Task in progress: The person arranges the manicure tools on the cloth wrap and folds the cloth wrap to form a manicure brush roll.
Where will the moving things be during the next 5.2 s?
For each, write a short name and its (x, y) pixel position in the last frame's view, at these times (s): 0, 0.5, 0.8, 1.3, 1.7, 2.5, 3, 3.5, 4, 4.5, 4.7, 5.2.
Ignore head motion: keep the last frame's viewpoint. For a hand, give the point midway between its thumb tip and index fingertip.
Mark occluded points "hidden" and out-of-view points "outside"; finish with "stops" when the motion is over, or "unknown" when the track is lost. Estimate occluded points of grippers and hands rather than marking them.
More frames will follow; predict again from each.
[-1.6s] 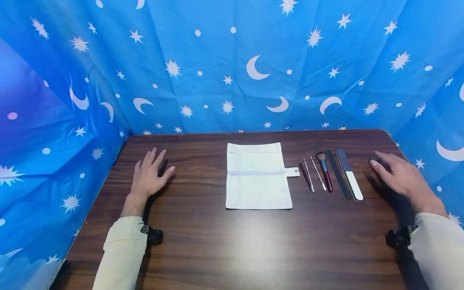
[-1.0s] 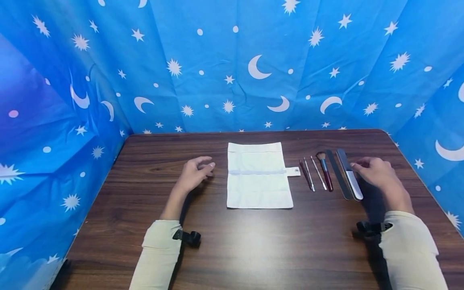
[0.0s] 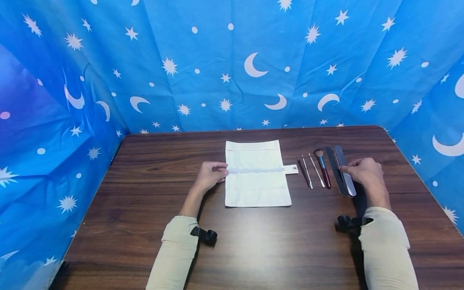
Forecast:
grey and white nail buffer: (345, 170) (346, 163) (342, 154) (326, 150) (300, 150) (259, 149) (250, 144) (247, 145) (242, 150) (236, 159) (235, 162) (235, 162)
right hand: (349, 170) (350, 160) (347, 151) (326, 146) (301, 145) (263, 146) (255, 141) (252, 143) (247, 148) (241, 157) (240, 162) (240, 153)

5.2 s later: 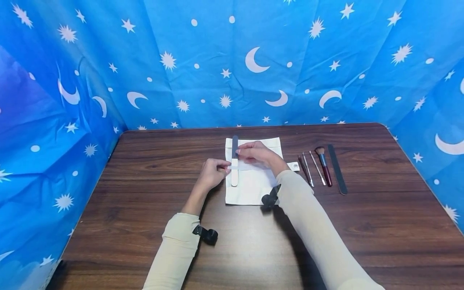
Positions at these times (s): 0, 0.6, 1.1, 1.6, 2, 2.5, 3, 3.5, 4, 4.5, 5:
grey and white nail buffer: (235, 160) (234, 161) (235, 166) (234, 170) stops
left hand: (233, 167) (233, 168) (233, 168) (234, 168) (232, 167) (243, 167) stops
right hand: (240, 151) (240, 148) (240, 155) (240, 160) (242, 156) (250, 148) (284, 139) (335, 138) (339, 161) (340, 168) (340, 164)

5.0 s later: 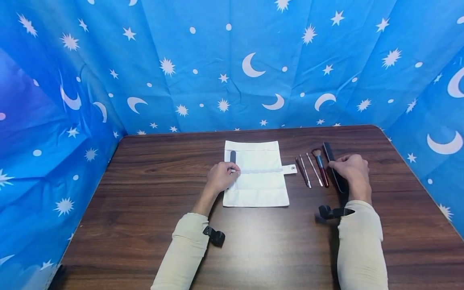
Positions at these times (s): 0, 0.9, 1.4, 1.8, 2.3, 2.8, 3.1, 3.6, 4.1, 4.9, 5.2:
black nail file: (334, 167) (335, 157) (310, 143) (275, 143) (258, 146) (251, 154) (247, 159) (246, 161) (247, 161) (246, 166) (245, 169)
right hand: (336, 165) (338, 153) (311, 141) (279, 143) (264, 146) (256, 152) (252, 158) (250, 156) (255, 145) (254, 151) (251, 155)

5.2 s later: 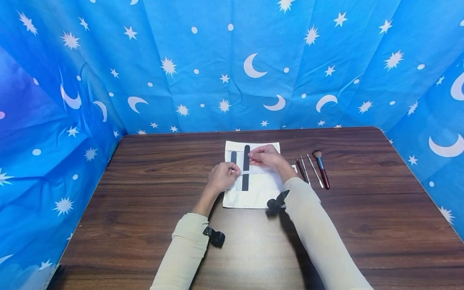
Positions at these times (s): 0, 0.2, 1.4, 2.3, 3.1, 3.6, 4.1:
red-handled brush: (321, 169) (321, 169) (321, 169) (321, 169) (321, 168) (323, 169) (321, 159)
left hand: (243, 172) (243, 172) (256, 170) stops
right hand: (252, 155) (251, 160) (267, 153) (326, 148) (323, 164) (324, 163) (323, 152)

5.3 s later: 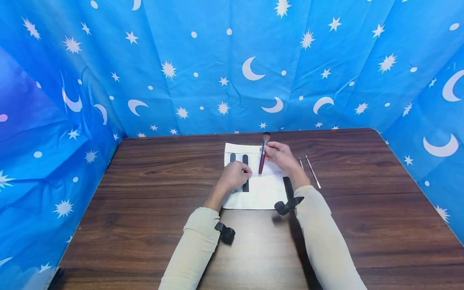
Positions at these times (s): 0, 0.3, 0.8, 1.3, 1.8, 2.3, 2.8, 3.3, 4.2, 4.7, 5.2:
red-handled brush: (263, 154) (258, 157) (259, 154) (255, 161) (255, 166) (255, 165) (255, 167) (255, 172) (255, 176) stops
left hand: (254, 174) (254, 175) (254, 174) (254, 174) (254, 173) (254, 173) (254, 173) (254, 174) (254, 174) (261, 171) (265, 173)
right hand: (267, 147) (262, 149) (264, 147) (259, 155) (257, 160) (256, 156) (258, 158) (258, 165) (261, 169) (273, 156) (306, 151)

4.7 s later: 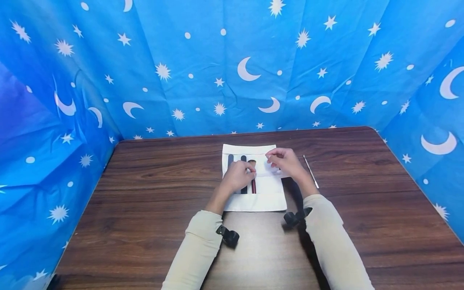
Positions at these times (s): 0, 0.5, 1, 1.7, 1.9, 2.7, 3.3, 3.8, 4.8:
thin silver cuticle pusher: (311, 172) (311, 172) (311, 172) (314, 169) (314, 167) (294, 152) (282, 143) (265, 154) (261, 163)
right hand: (271, 156) (303, 151) (313, 164) (315, 163) (315, 160) (296, 145) (285, 134) (270, 145) (265, 156)

